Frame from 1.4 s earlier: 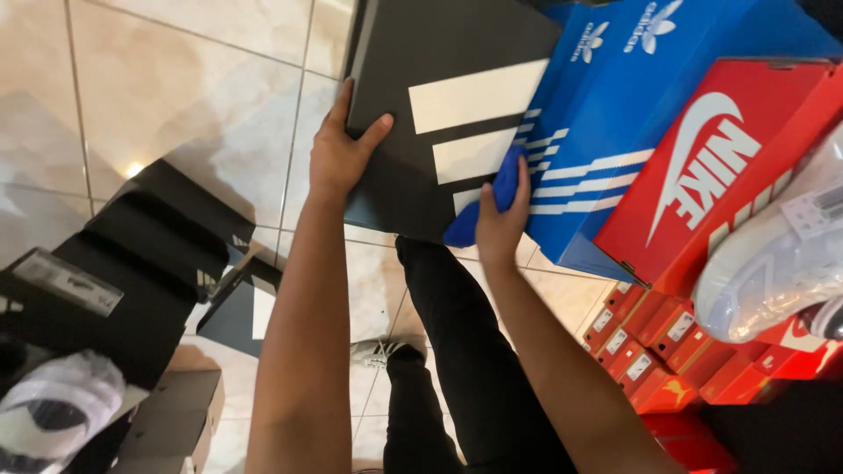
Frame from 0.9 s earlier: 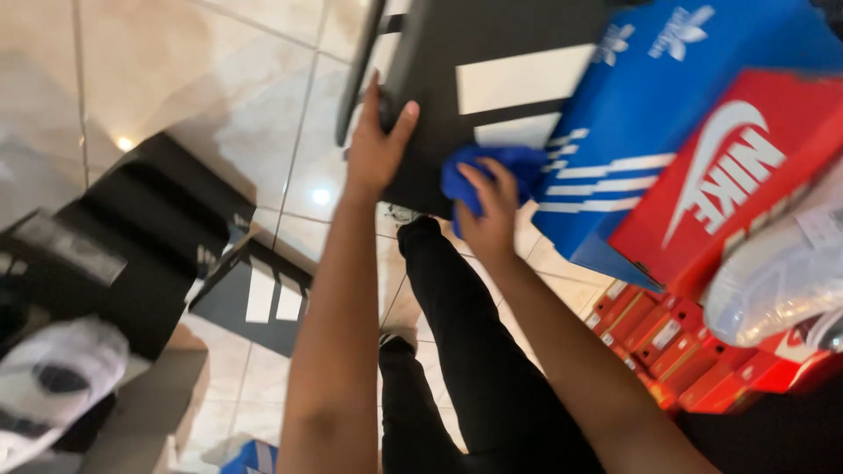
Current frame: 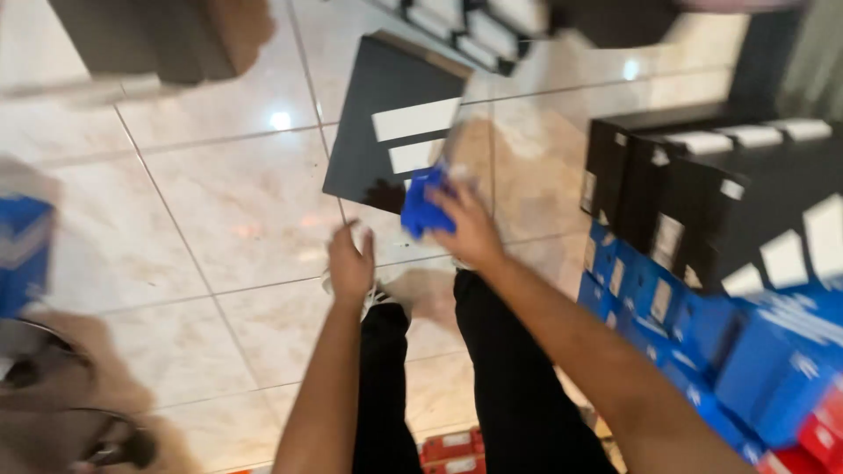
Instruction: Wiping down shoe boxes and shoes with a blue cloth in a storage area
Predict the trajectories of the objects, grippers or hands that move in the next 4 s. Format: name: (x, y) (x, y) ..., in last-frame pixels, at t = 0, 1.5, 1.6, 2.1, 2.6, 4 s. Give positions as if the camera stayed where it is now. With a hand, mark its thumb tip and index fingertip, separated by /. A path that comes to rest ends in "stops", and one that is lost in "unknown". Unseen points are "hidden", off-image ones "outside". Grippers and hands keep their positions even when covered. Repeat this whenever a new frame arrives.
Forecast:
blue cloth: (425, 203) (319, 100) (366, 48) (402, 120) (467, 89) (332, 199)
black shoe box with white stripes: (398, 129) (364, 130) (363, 134) (371, 128) (374, 125) (366, 124)
left hand: (373, 231)/(361, 220) (351, 178)/(361, 165) (353, 179)/(361, 165) (358, 176)/(363, 164) (361, 171)/(365, 162) (350, 211)/(348, 204)
right hand: (428, 232)/(422, 190) (309, 120)/(314, 109) (335, 72)/(348, 59) (417, 161)/(418, 154) (464, 71)/(467, 64) (379, 146)/(363, 112)

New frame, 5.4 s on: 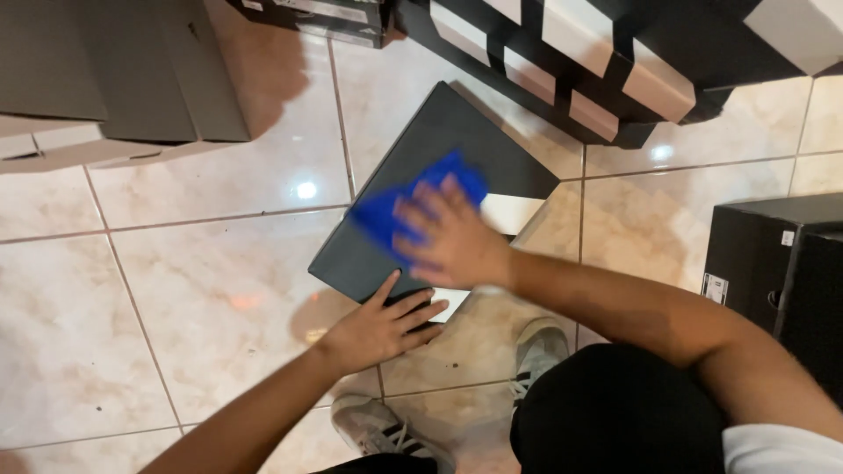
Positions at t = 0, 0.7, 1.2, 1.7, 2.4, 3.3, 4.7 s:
blue cloth: (415, 204) (625, 205) (371, 167) (303, 183) (346, 253) (600, 281) outside
black shoe box with white stripes: (435, 204) (450, 211) (355, 202) (358, 190) (351, 200) (471, 203) hidden
left hand: (416, 341)/(440, 324) (404, 347)/(418, 327) (215, 316)/(189, 265) (217, 328)/(192, 275) (246, 320)/(203, 274) (412, 285)/(398, 234) outside
right hand: (409, 258)/(393, 233) (618, 259)/(615, 139) (368, 164)/(359, 150) (298, 221)/(294, 204) (355, 300)/(359, 295) (576, 263)/(546, 221) outside

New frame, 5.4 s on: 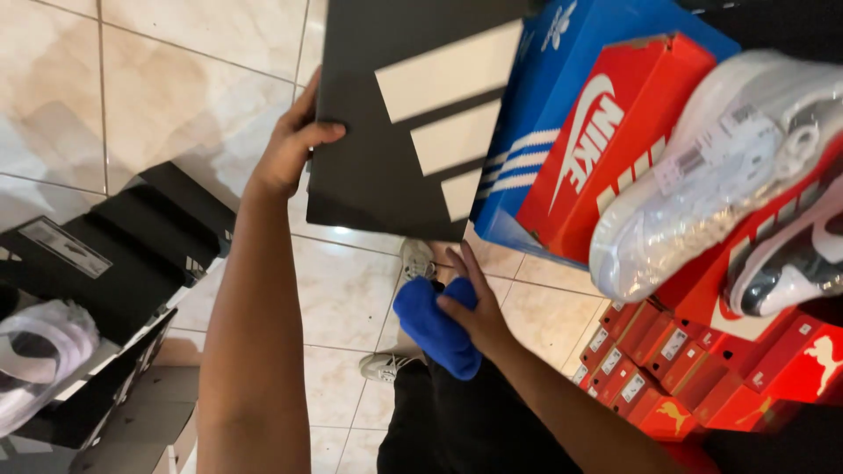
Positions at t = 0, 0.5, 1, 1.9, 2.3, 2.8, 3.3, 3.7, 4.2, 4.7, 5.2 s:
blue cloth: (437, 324) (410, 310) (298, 422) outside outside outside hidden hidden hidden hidden hidden
black shoe box with white stripes: (411, 112) (387, 133) (326, 126) stops
white plastic-wrapped sneaker: (40, 358) (40, 358) (40, 358) (12, 362) (18, 397) outside outside hidden outside hidden hidden
left hand: (334, 135)/(326, 68) (327, 169)/(314, 143) (134, 416)/(143, 403) outside/(79, 362) outside/(75, 389) outside outside unknown
right hand: (439, 300)/(462, 244) (435, 283)/(432, 265) (288, 387)/(294, 358) outside outside outside unknown

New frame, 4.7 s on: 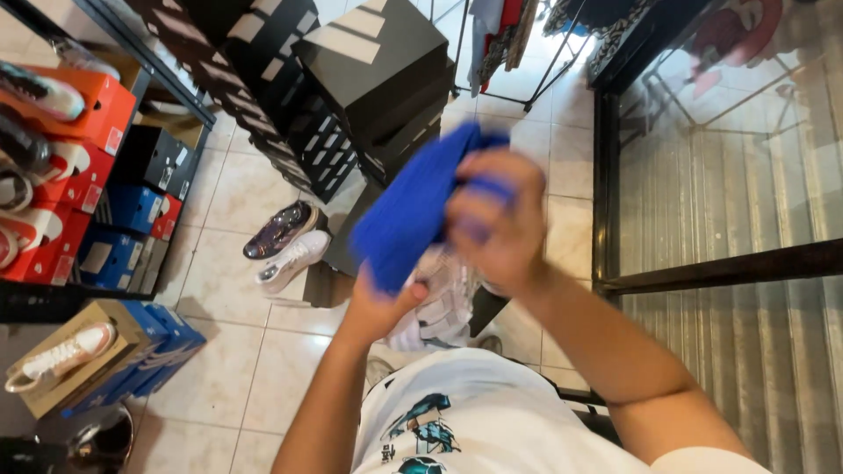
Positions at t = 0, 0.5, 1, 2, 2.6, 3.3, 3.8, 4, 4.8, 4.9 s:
blue cloth: (419, 208) (424, 270) (480, 257) (427, 266) (452, 256) (395, 290) (518, 345) (532, 356) outside outside
white plastic-wrapped sneaker: (435, 283) (349, 199) (371, 237) (374, 279) (402, 258) (366, 209) (441, 213) (486, 230) outside outside
left hand: (434, 284)/(417, 238) (355, 233)/(329, 208) (297, 234)/(352, 203) (358, 228)/(367, 221) (372, 279)/(384, 231) (347, 278)/(374, 234) (405, 259)/(406, 202) (465, 278)/(453, 210) outside outside
right hand: (436, 215)/(437, 212) (405, 305)/(407, 308) (488, 283)/(505, 270) (423, 322)/(425, 319) (432, 293)/(448, 288) (402, 351)/(399, 339) (543, 360)/(512, 337) (538, 354)/(546, 310) outside outside

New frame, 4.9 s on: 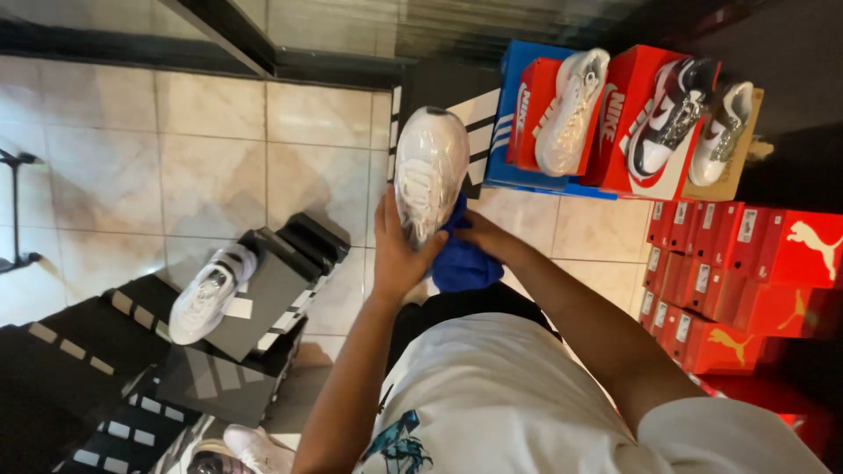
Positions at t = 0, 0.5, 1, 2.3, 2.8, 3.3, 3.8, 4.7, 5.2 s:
blue cloth: (464, 258) (482, 215) (491, 217) (460, 175) (473, 176) (382, 194) (281, 323) (264, 328) (131, 410)
white plastic-wrapped sneaker: (429, 174) (444, 135) (437, 123) (479, 111) (479, 108) (470, 126) stops
white plastic-wrapped sneaker: (211, 294) (211, 294) (211, 294) (211, 294) (211, 294) (211, 294) (213, 289) (187, 306) (195, 245)
left hand: (449, 235)/(389, 189) (464, 166)/(420, 150) (462, 149)/(412, 134) (457, 114)/(491, 102) (474, 136)/(450, 119) (359, 191)/(351, 180) (242, 296)/(208, 272) (158, 291)/(172, 247) (115, 244)/(192, 199)
right hand: (445, 236)/(444, 220) (471, 194)/(476, 192) (481, 197)/(485, 199) (452, 178)/(480, 144) (461, 173)/(481, 141) (380, 183)/(382, 169) (272, 303)/(272, 286) (204, 289)/(211, 241) (168, 425)/(78, 429)

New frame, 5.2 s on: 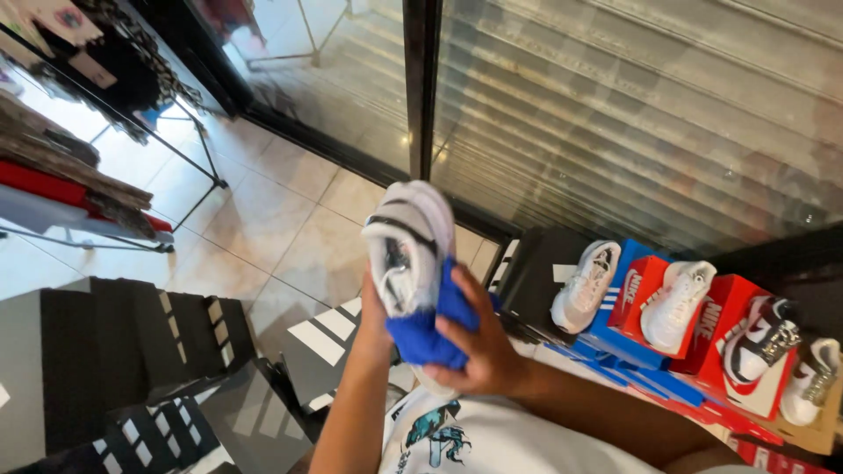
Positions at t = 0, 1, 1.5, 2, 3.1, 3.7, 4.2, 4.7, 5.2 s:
blue cloth: (435, 329) (461, 216) (410, 261) (437, 219) (476, 295) (457, 302) (396, 258) (423, 332) (529, 334)
white plastic-wrapped sneaker: (411, 270) (409, 264) (422, 274) (398, 277) (376, 232) (327, 277) (408, 300) (368, 248) (514, 278)
left hand: (369, 247)/(412, 243) (363, 270)/(378, 238) (409, 297)/(385, 259) (345, 303)/(386, 267) (315, 293)/(289, 234) (321, 260)/(350, 214) (392, 307)/(370, 264) (382, 290)/(316, 250) (530, 295)/(498, 241)
right hand: (421, 362)/(434, 316) (448, 218)/(473, 167) (362, 297)/(336, 261) (424, 214)/(446, 166) (472, 302)/(444, 236) (455, 303)/(460, 245) (366, 277)/(354, 240) (426, 367)/(422, 321) (526, 304)/(533, 286)

